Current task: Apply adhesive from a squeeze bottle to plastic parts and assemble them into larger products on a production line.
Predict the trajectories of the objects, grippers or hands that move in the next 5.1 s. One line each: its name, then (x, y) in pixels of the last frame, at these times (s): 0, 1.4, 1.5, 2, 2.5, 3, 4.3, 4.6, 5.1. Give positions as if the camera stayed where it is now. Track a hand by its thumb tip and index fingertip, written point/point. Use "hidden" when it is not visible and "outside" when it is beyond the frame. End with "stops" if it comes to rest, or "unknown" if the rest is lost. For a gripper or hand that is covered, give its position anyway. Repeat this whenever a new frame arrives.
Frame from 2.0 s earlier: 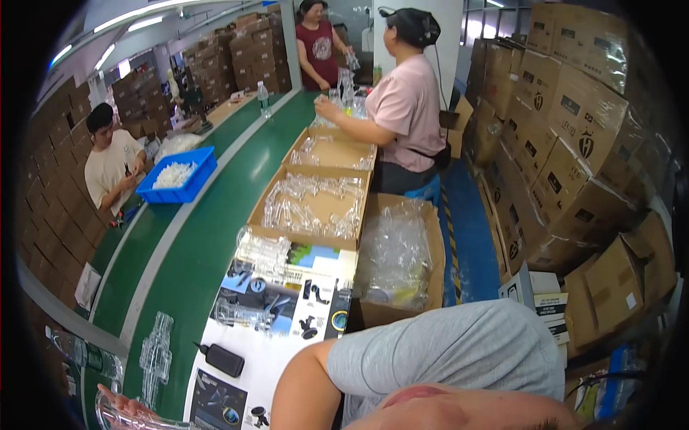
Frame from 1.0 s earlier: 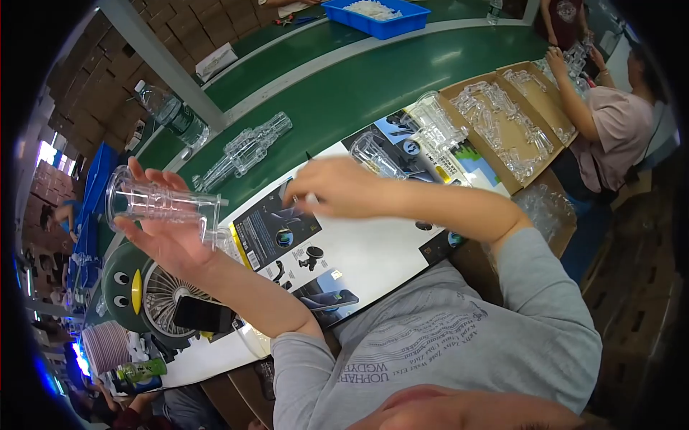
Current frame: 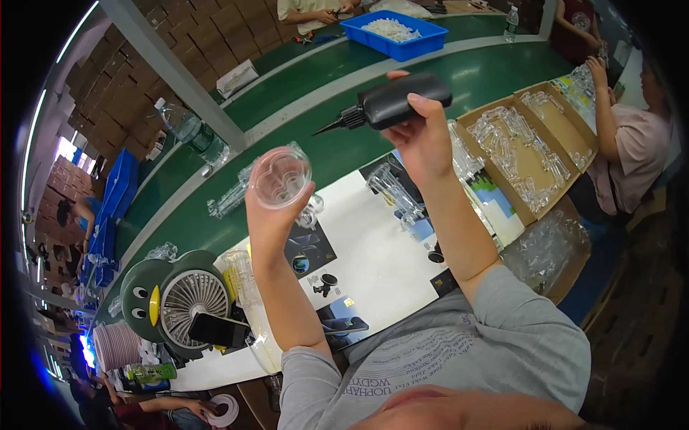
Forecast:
black glue squeeze bottle: (401, 100) (432, 152) (434, 152) (431, 151) (430, 151) (439, 148) stops
clear plastic part with round base: (283, 181) (297, 190) (296, 192) (299, 193) (302, 195) (305, 196) (312, 205) (313, 210) (316, 220)
left hand: (306, 183)/(283, 151) (324, 173)/(290, 153) (323, 175)/(288, 157) unknown
right hand: (415, 98)/(394, 76) (427, 144)/(429, 113) (430, 142)/(432, 110) (431, 141)/(429, 109) (431, 140)/(428, 110) (438, 134)/(435, 105) (448, 126)/(443, 98) (448, 128)/(444, 101) (441, 138)/(440, 100)

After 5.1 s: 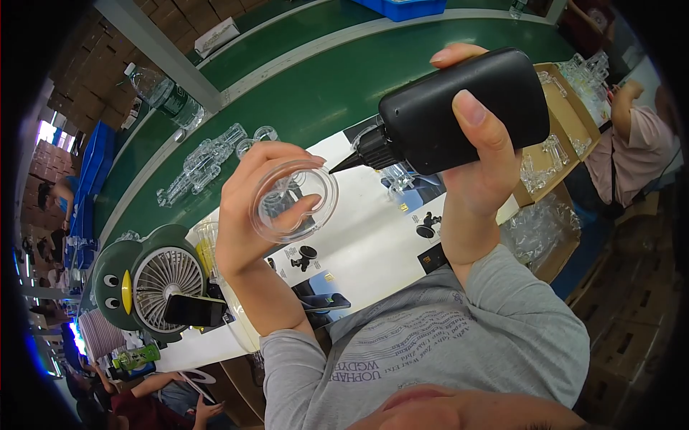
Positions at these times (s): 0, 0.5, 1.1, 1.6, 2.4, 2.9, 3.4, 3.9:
black glue squeeze bottle: (456, 114) (454, 116) (452, 119) (446, 125) (421, 143) (405, 150) (393, 156) (393, 163)
clear plastic part with round base: (291, 197) (301, 207) (313, 214) (322, 219) (339, 254) (352, 272) (358, 282) (367, 287)
left hand: (319, 198)/(313, 160) (325, 215)/(317, 179) (328, 222)/(331, 189) (331, 230)/(333, 194) (334, 271)/(339, 235) (340, 289)/(345, 256) (352, 306)/(373, 279) (351, 300)/(372, 278)
right hand: (460, 105)/(458, 57) (456, 107)/(448, 60) (462, 112)/(451, 61) (442, 122)/(434, 71) (421, 150)/(395, 98) (398, 168)/(376, 108) (394, 180)/(364, 129) (395, 184)/(358, 143)

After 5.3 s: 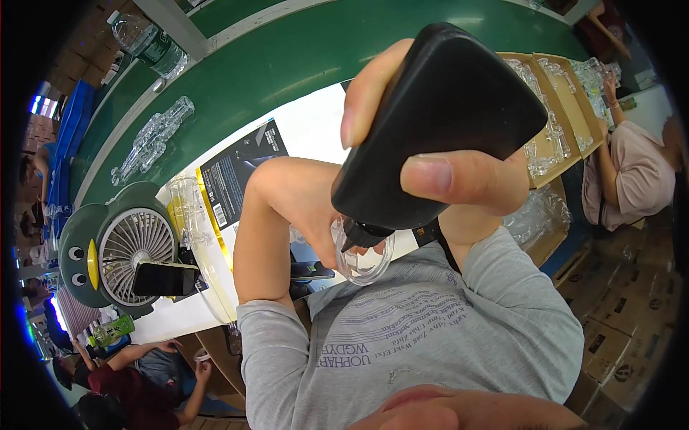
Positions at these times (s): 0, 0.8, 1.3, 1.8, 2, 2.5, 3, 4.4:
black glue squeeze bottle: (433, 131) (425, 154) (433, 128) (431, 28) (354, 78) (305, 139) stops
clear plastic part with round base: (362, 254) (360, 262) (353, 248) (305, 226) (264, 220) (229, 172) (393, 102) (397, 107)
left hand: (331, 280)/(385, 247) (333, 270)/(376, 233) (331, 277)/(373, 234) (299, 260)/(340, 229) (267, 265)/(299, 217) (253, 212)/(258, 148) (416, 126)/(398, 89) (423, 124)/(405, 93)
right hand: (432, 185)/(371, 112) (385, 236)/(341, 138) (446, 168)/(378, 90) (422, 16)/outside (329, 89)/(342, 51) (327, 147)/(298, 127) (334, 137)/(340, 106) (371, 119)/(356, 102)

